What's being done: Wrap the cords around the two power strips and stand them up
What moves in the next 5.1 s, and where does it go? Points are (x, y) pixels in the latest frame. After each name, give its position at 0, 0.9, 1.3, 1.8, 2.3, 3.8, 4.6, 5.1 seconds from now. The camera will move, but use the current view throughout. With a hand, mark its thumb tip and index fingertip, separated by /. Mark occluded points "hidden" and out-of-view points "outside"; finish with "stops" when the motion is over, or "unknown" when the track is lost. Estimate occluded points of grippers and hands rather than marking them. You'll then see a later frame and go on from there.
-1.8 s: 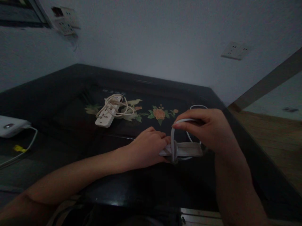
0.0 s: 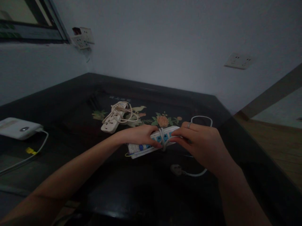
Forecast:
white power strip with blue sockets and cord: (159, 139) (169, 153) (166, 136) (161, 123) (161, 120) (192, 146) (179, 115) (155, 102)
left hand: (162, 148)/(157, 139) (167, 170)/(168, 144) (169, 152)/(162, 126) (164, 131)/(156, 115) (164, 127)/(157, 114) (179, 159)/(174, 151) (167, 126)/(163, 126) (151, 108)/(148, 112)
right hand: (172, 137)/(174, 137) (171, 134)/(170, 135) (172, 128)/(169, 130) (163, 140)/(159, 129) unknown

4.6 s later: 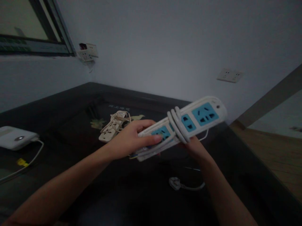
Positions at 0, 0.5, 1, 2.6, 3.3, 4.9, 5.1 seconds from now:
white power strip with blue sockets and cord: (176, 127) (154, 113) (160, 139) (175, 127) (142, 80) (63, 37) (94, 51)
left hand: (164, 138)/(161, 138) (149, 119)/(146, 122) (153, 145)/(147, 141) (157, 141)/(163, 107) (130, 102)/(133, 84) unknown
right hand: (173, 130)/(170, 137) (170, 142)/(168, 141) (171, 144)/(170, 144) unknown

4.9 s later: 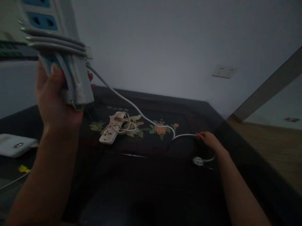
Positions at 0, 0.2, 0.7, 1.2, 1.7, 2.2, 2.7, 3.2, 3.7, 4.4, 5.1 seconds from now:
white power strip with blue sockets and cord: (57, 41) (90, 54) (95, 56) (99, 59) (109, 63) (125, 70) (143, 82) (150, 92) (154, 95) (163, 112) (148, 101)
right hand: (196, 134)/(199, 137) (194, 131)/(194, 130) (177, 151)/(174, 143) (184, 156)/(174, 157) (197, 166)/(198, 157) (189, 137)/(190, 136) (183, 141)/(183, 137) (180, 167)/(172, 158) (200, 155)/(194, 154) (170, 125)/(166, 123) (170, 133)/(165, 131)

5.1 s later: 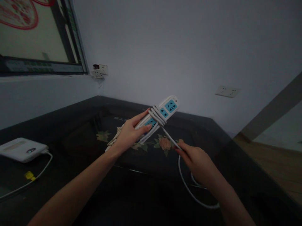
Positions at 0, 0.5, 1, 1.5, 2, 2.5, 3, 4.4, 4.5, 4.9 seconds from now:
white power strip with blue sockets and cord: (157, 117) (150, 115) (166, 145) (174, 171) (185, 184) (194, 160) (181, 144) (165, 141) (166, 143) (171, 165)
left hand: (153, 126)/(150, 111) (147, 123)/(143, 108) (158, 151)/(163, 136) (162, 173)/(176, 158) (168, 187)/(175, 175) (177, 174)/(182, 138) (171, 156)/(172, 132) (158, 147)/(160, 132) (159, 149)/(160, 134) (159, 170)/(171, 156)
right hand: (177, 150)/(171, 147) (186, 150)/(185, 151) (189, 153)/(191, 152) (188, 146)/(192, 149) (188, 149)/(190, 152) unknown

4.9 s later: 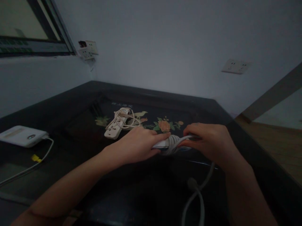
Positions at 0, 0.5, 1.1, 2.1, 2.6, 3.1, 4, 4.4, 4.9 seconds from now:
white power strip with blue sockets and cord: (169, 144) (178, 156) (179, 135) (148, 103) (166, 128) (173, 149) (180, 124) (156, 107) (150, 106)
left hand: (157, 149)/(169, 136) (158, 155)/(172, 140) (166, 144)/(173, 121) (145, 109)/(142, 100) (159, 135)/(156, 126) (160, 152)/(162, 144) (168, 137)/(164, 114) (151, 115)/(146, 104) (146, 112)/(141, 105)

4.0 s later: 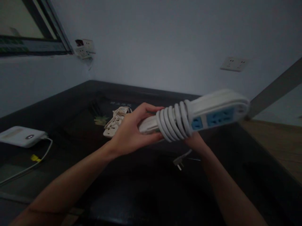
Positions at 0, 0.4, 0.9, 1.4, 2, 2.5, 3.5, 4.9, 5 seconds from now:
white power strip with blue sockets and cord: (177, 121) (154, 105) (148, 105) (156, 122) (175, 152) (185, 177) (179, 122) (163, 120) (166, 121)
left hand: (165, 134)/(161, 111) (148, 113)/(143, 102) (144, 111)/(139, 103) (152, 125)/(149, 119) (165, 155)/(170, 140) (166, 177)/(180, 144) (168, 139)/(168, 113) (163, 130)/(160, 121) (166, 129)/(164, 123)
right hand: (167, 125)/(164, 126) (162, 133)/(157, 127) (168, 128)/(167, 128) (171, 130)/(170, 131) (175, 142)/(179, 139) (179, 150)/(182, 151) (170, 129)/(169, 131) (162, 127)/(165, 117) (163, 126)/(165, 114)

